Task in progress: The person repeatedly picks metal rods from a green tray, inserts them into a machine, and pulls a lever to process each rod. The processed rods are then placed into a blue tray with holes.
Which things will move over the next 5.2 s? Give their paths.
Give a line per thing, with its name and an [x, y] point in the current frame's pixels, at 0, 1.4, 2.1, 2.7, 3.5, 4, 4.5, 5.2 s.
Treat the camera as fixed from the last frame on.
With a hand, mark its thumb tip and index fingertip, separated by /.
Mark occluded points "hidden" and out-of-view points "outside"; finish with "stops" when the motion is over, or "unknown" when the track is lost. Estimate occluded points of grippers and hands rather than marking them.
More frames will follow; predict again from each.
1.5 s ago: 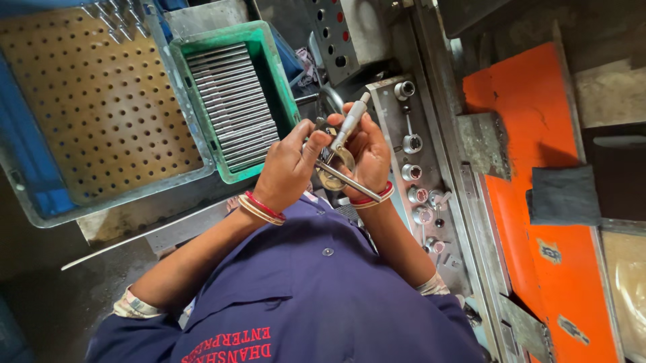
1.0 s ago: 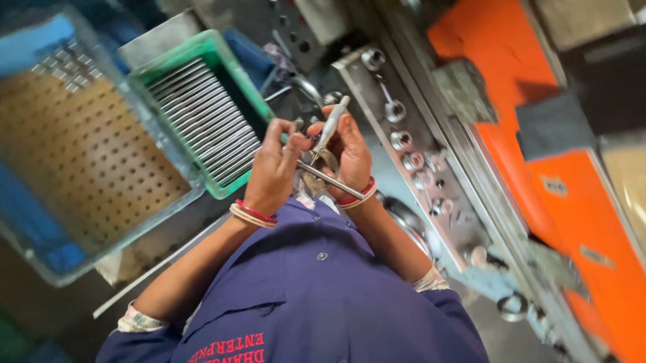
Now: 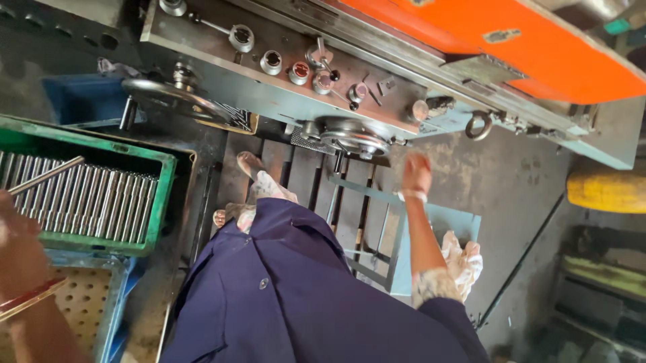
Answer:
steel rod: [42, 177] [28, 169] [48, 210] [77, 176] [156, 156] hidden hidden hidden
steel rod: hidden hidden hidden hidden hidden hidden outside [101, 158]
small dark clamp (drive dog): hidden hidden [63, 200] [90, 166] [157, 129] [180, 133] [163, 122] [125, 135]
left hand: [31, 210]/[9, 195] outside/[43, 163] [22, 189]/[45, 203] outside outside unknown
right hand: [408, 155]/[408, 151] [98, 110]/[121, 116] [67, 204]/[72, 191] [92, 175]/[84, 173] [168, 127]/[146, 119] [187, 130]/[159, 121] [156, 127]/[155, 130] [121, 148]/[132, 136]

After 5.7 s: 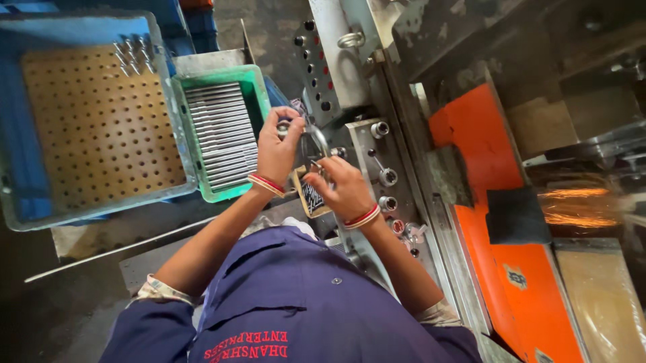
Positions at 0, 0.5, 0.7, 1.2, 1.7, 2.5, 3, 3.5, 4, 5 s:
steel rod: [317, 165] [320, 166] [305, 170] [293, 171] [205, 146] [560, 181] hidden hidden hidden [547, 233]
steel rod: hidden hidden hidden hidden hidden hidden hidden hidden [594, 207] [593, 220]
left hand: [300, 122]/[296, 119] [316, 144]/[314, 159] [306, 148]/[299, 166] [301, 143]/[292, 158] [212, 122]/[215, 126] [645, 162]/[638, 160] [572, 217]/[563, 217] [539, 232]/[532, 229] [544, 228]/[538, 226] [610, 197]/[595, 210]
right hand: [311, 175]/[319, 167] [331, 179]/[331, 169] [319, 182]/[317, 169] [297, 187]/[304, 210] [351, 292]/[347, 308] outside outside outside outside outside

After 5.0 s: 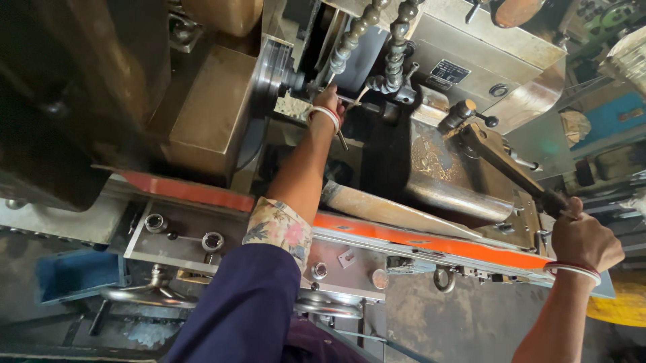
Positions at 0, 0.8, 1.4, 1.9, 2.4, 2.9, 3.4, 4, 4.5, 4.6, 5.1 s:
long machine lever with black grip: [513, 171] [516, 172] [521, 170] [526, 169] [524, 169] [519, 171] [513, 171] hidden hidden hidden hidden
steel rod: [339, 134] [341, 138] [349, 120] [348, 132] [338, 107] [343, 102] hidden hidden hidden hidden hidden
steel rod: [345, 99] [344, 99] [329, 102] [317, 104] [340, 101] [346, 98] [341, 94] [16, 283] outside outside outside
left hand: [335, 73]/[340, 90] [323, 76]/[336, 95] [325, 98]/[336, 94] [331, 99]/[333, 100] [321, 84]/[318, 84] [318, 81]/[318, 81] [356, 86]/[358, 79] outside/[14, 277] outside outside outside
right hand: [577, 202]/[575, 228] [582, 205]/[578, 229] [585, 206]/[582, 226] [593, 199]/[588, 217] [594, 200]/[589, 219] [574, 215]/[586, 227] [331, 270]/[337, 259] [168, 276]/[166, 259] [12, 334]/[29, 353] [9, 340]/[28, 357] outside

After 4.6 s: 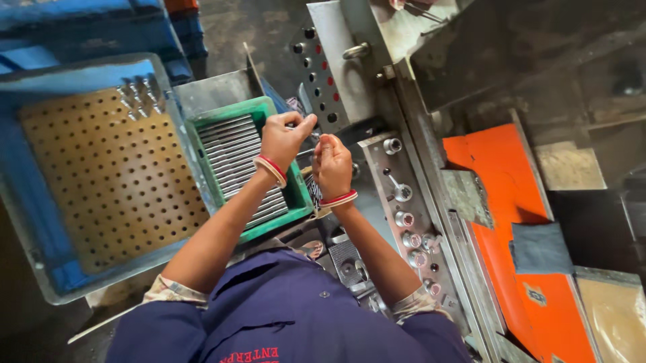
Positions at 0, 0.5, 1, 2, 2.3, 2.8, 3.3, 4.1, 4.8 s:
steel rod: [313, 136] [267, 141] [245, 152] [252, 182] hidden hidden hidden hidden hidden
steel rod: hidden hidden hidden hidden [190, 137] [247, 168] [260, 189] [285, 228] [217, 164]
left hand: [312, 118]/[304, 132] [260, 121]/[256, 137] [111, 119]/[119, 130] [137, 99]/[136, 101] [167, 125]/[164, 127] [226, 142]/[233, 148] [293, 174]/[284, 177] [298, 206]/[289, 219] [220, 129]/[224, 134]
right hand: [327, 135]/[319, 152] [279, 145]/[283, 152] [248, 167]/[249, 161] [272, 180]/[272, 176] [248, 155]/[251, 145] [264, 180]/[275, 183] [297, 211]/[299, 215] [286, 240]/[294, 251] [363, 291]/[366, 301]

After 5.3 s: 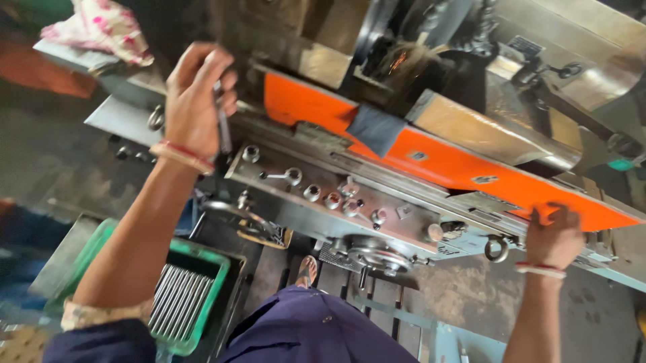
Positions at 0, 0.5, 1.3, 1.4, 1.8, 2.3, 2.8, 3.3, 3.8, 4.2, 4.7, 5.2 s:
long machine lever with black grip: [583, 119] [580, 129] [579, 133] [577, 132] [579, 130] [579, 129] [582, 135] [582, 138] [585, 142] [585, 139] [589, 135] [592, 137]
steel rod: hidden hidden hidden hidden hidden hidden [414, 59] [417, 64] [417, 66] [418, 67] [413, 85] [412, 69]
steel rod: [222, 121] [382, 91] hidden hidden hidden hidden [411, 111] [414, 100] [412, 103] [412, 104] [420, 99] [412, 77]
small dark clamp (drive dog): hidden hidden hidden hidden hidden hidden hidden [391, 54] [391, 54] [391, 57] [391, 75] hidden
left hand: [219, 61]/[223, 68] [408, 38]/[405, 44] [408, 111]/[407, 111] [409, 111]/[408, 111] [407, 114]/[407, 114] [407, 105]/[407, 105] [422, 62]/[422, 69] [415, 47]/[417, 58] [414, 49]/[417, 57] [403, 49]/[410, 62] [401, 63]/[405, 66] [398, 53]/[397, 56]
right hand: [535, 212]/[547, 213] outside outside/[642, 197] outside/[642, 197] outside/[642, 193] outside/[644, 189] outside outside outside outside outside outside

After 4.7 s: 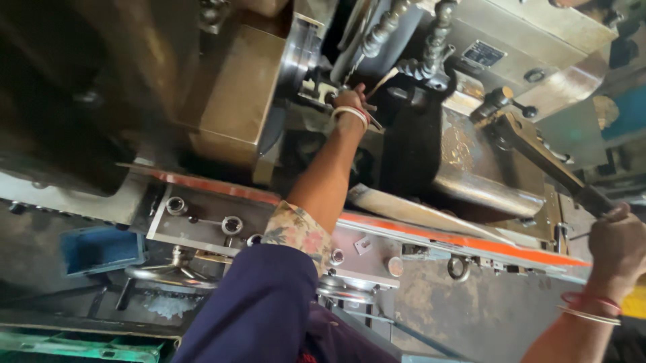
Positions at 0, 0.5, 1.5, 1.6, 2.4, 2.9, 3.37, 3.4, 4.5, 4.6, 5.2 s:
long machine lever with black grip: [550, 164] [552, 164] [528, 172] [528, 172] hidden hidden hidden hidden hidden hidden hidden
steel rod: [363, 104] [360, 87] [379, 119] [367, 93] [36, 317] outside outside outside [98, 359] [99, 361] hidden
steel rod: [371, 120] [361, 95] hidden hidden hidden hidden hidden hidden hidden hidden hidden
small dark clamp (drive dog): [336, 94] hidden hidden hidden hidden hidden outside outside [105, 330] [110, 329] outside
left hand: [348, 79]/[352, 81] [342, 67]/[342, 70] [389, 78]/[393, 76] [389, 91]/[385, 95] [8, 310]/[33, 320] outside outside outside outside outside outside
right hand: [623, 213]/[610, 228] [631, 209]/[617, 223] [404, 248]/[402, 240] [298, 259]/[295, 242] [57, 302]/[73, 318] outside/[30, 362] outside outside [112, 330]/[90, 330] [116, 326]/[91, 323] outside

